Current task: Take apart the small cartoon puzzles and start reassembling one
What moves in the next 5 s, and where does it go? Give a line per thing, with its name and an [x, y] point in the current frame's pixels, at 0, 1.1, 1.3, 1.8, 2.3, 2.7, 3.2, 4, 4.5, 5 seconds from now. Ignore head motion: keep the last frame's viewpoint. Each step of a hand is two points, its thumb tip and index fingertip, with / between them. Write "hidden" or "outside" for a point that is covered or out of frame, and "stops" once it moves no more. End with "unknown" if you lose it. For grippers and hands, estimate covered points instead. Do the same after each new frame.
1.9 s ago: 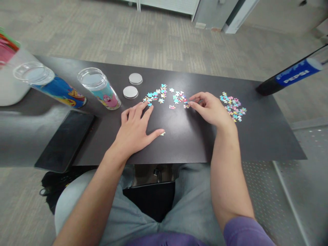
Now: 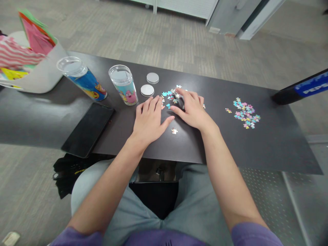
blue and orange puzzle piece: hidden hidden hidden [156, 113] [162, 115] [172, 121] [174, 120] [177, 122] [177, 121] [175, 120]
pale multicolored puzzle piece: hidden [182, 106] [186, 108] [196, 115] [194, 118] stops
left hand: [170, 116]/[163, 99] [170, 115]/[165, 98] [170, 115]/[161, 97] [163, 123]/[159, 109] [157, 118]/[158, 117] [165, 119]/[171, 119] [168, 116]/[175, 117] [170, 132]/[169, 126] [175, 133]/[173, 129] [172, 124]/[175, 120]
right hand: [170, 108]/[170, 90] [182, 112]/[179, 98] [185, 112]/[181, 99] [194, 118]/[190, 104] [197, 119]/[193, 118] [196, 119]/[188, 118] [190, 121]/[184, 120] [180, 124]/[177, 122] [179, 123]/[179, 123] [177, 129]/[178, 128]

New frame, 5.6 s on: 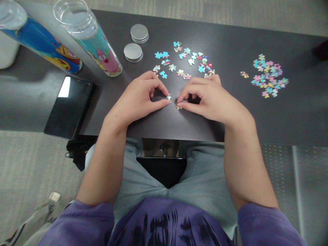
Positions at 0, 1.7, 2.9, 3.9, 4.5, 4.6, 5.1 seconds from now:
blue and orange puzzle piece: [169, 98] [173, 104] [170, 103] stops
left hand: [166, 103]/[167, 99] [172, 102]/[169, 99] [173, 100]/[170, 99] [172, 96]/[167, 98] [172, 93]/[168, 95] stops
right hand: [173, 104]/[177, 106] [204, 84]/[207, 85] [192, 101]/[198, 99] [220, 77]/[222, 75] [205, 84]/[203, 76] [204, 89]/[204, 78] [211, 99]/[205, 81]

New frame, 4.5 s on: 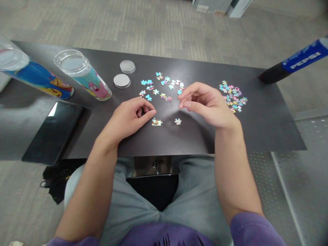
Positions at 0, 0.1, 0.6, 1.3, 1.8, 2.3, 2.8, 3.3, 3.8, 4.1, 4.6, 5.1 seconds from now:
right hand: [179, 108]/[178, 101] [178, 112]/[178, 102] [184, 120]/[179, 105] [180, 119]/[184, 106] [176, 120]/[180, 108] [174, 118]/[180, 109] [174, 114]/[180, 107] [174, 118]/[179, 108] [173, 119]/[179, 107] [171, 113]/[179, 108] [170, 115]/[177, 109] [170, 119]/[179, 107]

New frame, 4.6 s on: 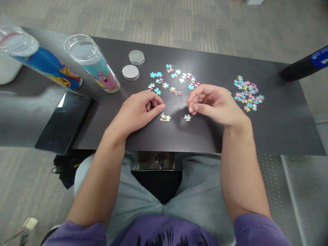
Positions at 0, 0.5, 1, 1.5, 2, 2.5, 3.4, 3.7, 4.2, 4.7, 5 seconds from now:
cream patterned puzzle piece: [170, 70] [170, 70] [170, 70] [170, 70] [170, 70] [170, 70] [171, 71] [171, 74] [169, 77] [165, 80] [171, 75]
left hand: [162, 108]/[162, 109] [162, 107]/[162, 108] [153, 99]/[153, 88] [149, 98]/[151, 91] [150, 99]/[149, 97] [152, 99]/[148, 97] [152, 98]/[156, 97] [151, 98]/[156, 98] [151, 100]/[156, 99] [154, 99]/[156, 97] [155, 100]/[155, 96]
right hand: [181, 110]/[188, 104] [181, 114]/[191, 102] [190, 93]/[198, 89] [192, 89]/[199, 88] [192, 90]/[200, 87] [192, 84]/[201, 83] [175, 75]/[170, 74] [175, 73]/[175, 71] [170, 80]/[172, 75] [162, 85]/[169, 78] [166, 82]/[175, 73]

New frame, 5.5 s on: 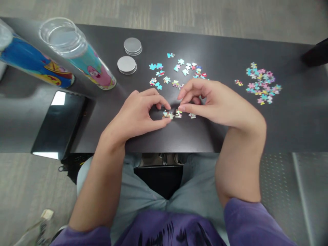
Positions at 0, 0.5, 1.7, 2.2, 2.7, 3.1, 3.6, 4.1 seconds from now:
pink and yellow puzzle piece: [175, 83] [175, 83] [176, 83] [172, 92] [172, 97] [176, 99] [179, 108] [179, 115]
right hand: [177, 111]/[181, 102] [173, 116]/[176, 108] [182, 91]/[179, 86] [174, 94]/[179, 93] [172, 96]/[176, 95] [174, 102]/[175, 99] [174, 111]/[183, 108] [173, 116]/[178, 109]

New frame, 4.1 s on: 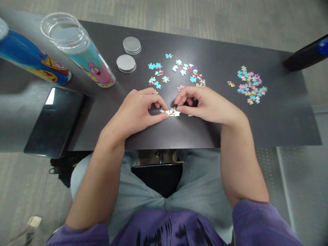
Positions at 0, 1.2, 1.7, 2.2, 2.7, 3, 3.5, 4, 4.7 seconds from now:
pink and cream puzzle piece: hidden hidden hidden hidden [155, 93] [155, 94] [156, 97] [161, 95] [163, 88]
left hand: [167, 115]/[164, 113] [168, 115]/[164, 113] [167, 114]/[164, 113] [167, 114]/[165, 114] [151, 96]/[152, 91] [152, 96]/[153, 94] [152, 95]/[156, 96] [157, 97]/[161, 93] [163, 99]/[166, 80]
right hand: [172, 114]/[177, 107] [182, 100]/[187, 97] [203, 93]/[202, 90] [189, 91]/[186, 88] [184, 92]/[182, 91] [186, 90]/[187, 90] [203, 79]/[201, 77] unknown

